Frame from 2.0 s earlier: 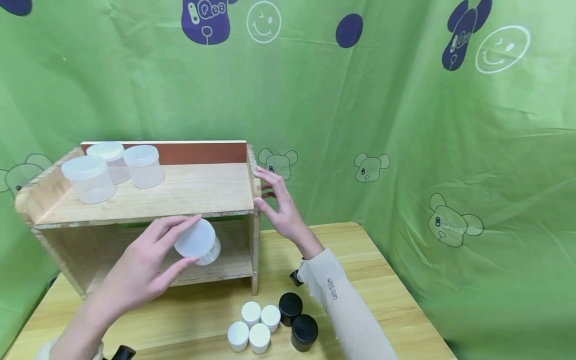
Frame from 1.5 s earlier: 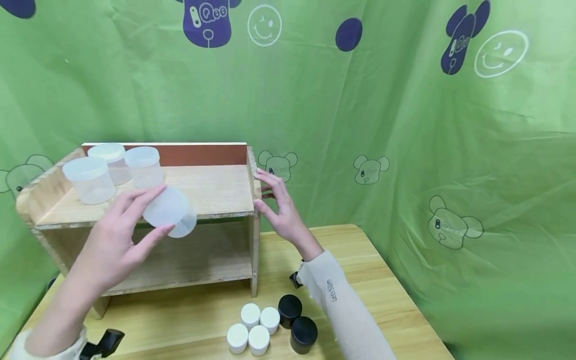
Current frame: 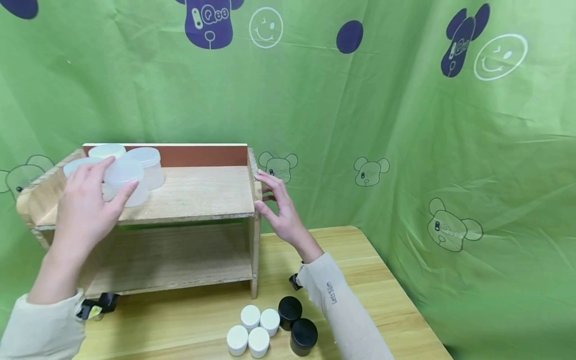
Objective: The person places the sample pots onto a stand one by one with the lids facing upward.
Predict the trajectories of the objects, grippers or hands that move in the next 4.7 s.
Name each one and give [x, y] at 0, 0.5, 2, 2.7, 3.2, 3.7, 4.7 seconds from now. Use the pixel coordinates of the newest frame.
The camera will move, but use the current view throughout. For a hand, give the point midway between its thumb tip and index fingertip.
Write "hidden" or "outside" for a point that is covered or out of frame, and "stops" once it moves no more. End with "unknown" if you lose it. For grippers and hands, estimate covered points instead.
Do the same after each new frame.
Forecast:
left hand: [140, 168] [143, 171] [140, 174] [177, 210] [212, 253] [235, 289] [256, 330]

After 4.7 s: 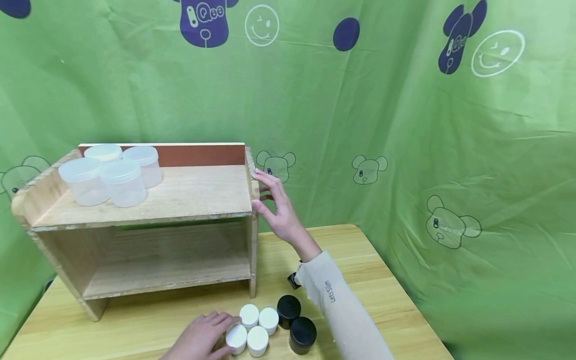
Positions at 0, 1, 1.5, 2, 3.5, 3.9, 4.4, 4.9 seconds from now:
small white pot: [236, 339] [235, 335] [231, 311] [223, 286] [183, 179] [184, 170] stops
left hand: [255, 330] [255, 328] [250, 306] [240, 281] [199, 173] [200, 164] [200, 161] [196, 163]

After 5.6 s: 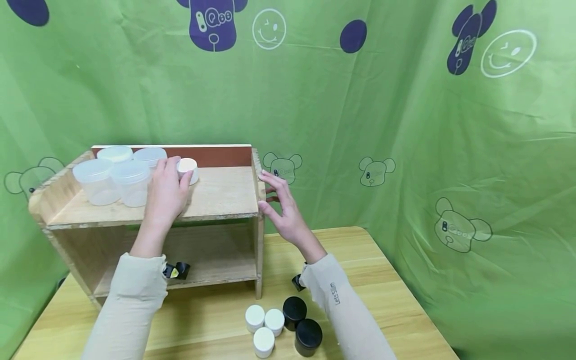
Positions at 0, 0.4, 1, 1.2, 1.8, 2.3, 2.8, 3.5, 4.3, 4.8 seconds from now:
left hand: [201, 164] [201, 165] [201, 165] [202, 162] [215, 184] [239, 244] [264, 290] [273, 314] [270, 316] [264, 310]

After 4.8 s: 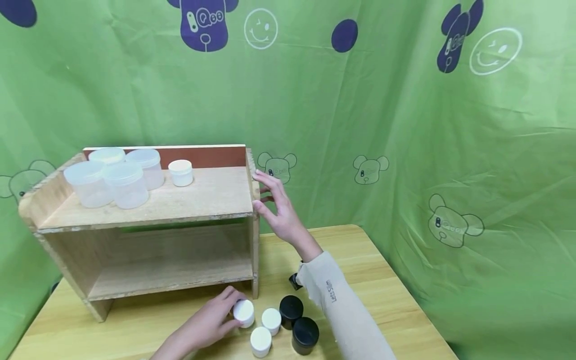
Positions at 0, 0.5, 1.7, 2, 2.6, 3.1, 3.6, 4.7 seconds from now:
small white pot: [244, 313] [240, 300] [222, 269] [214, 257] [191, 219] [184, 197] [176, 186] [175, 183]
left hand: [260, 309] [257, 298] [236, 266] [228, 253] [205, 217] [198, 194] [192, 182] [191, 176]

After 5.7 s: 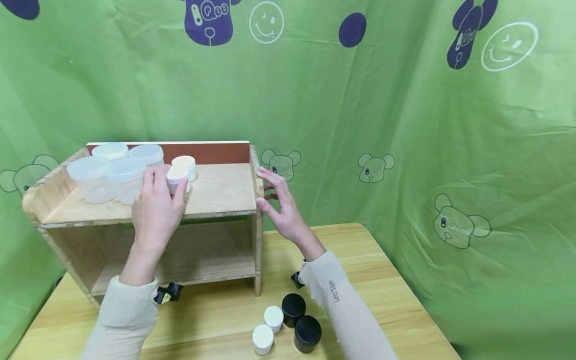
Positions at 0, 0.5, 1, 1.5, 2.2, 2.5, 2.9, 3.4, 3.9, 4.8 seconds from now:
left hand: [194, 173] [192, 174] [191, 175] [189, 176] [193, 181] [206, 193] [234, 225] [262, 268] [279, 309] [282, 337]

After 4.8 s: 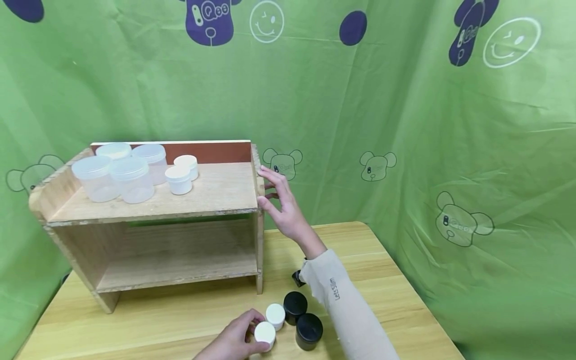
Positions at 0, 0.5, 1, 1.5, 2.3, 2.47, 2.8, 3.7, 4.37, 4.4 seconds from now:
small white pot: [265, 336] [264, 335] [260, 322] [252, 294] [233, 241] [229, 227] [225, 200] [208, 152] [207, 159] [207, 159]
left hand: [283, 334] [282, 332] [279, 318] [271, 291] [252, 238] [247, 225] [242, 198] [224, 149] [223, 153] [223, 154]

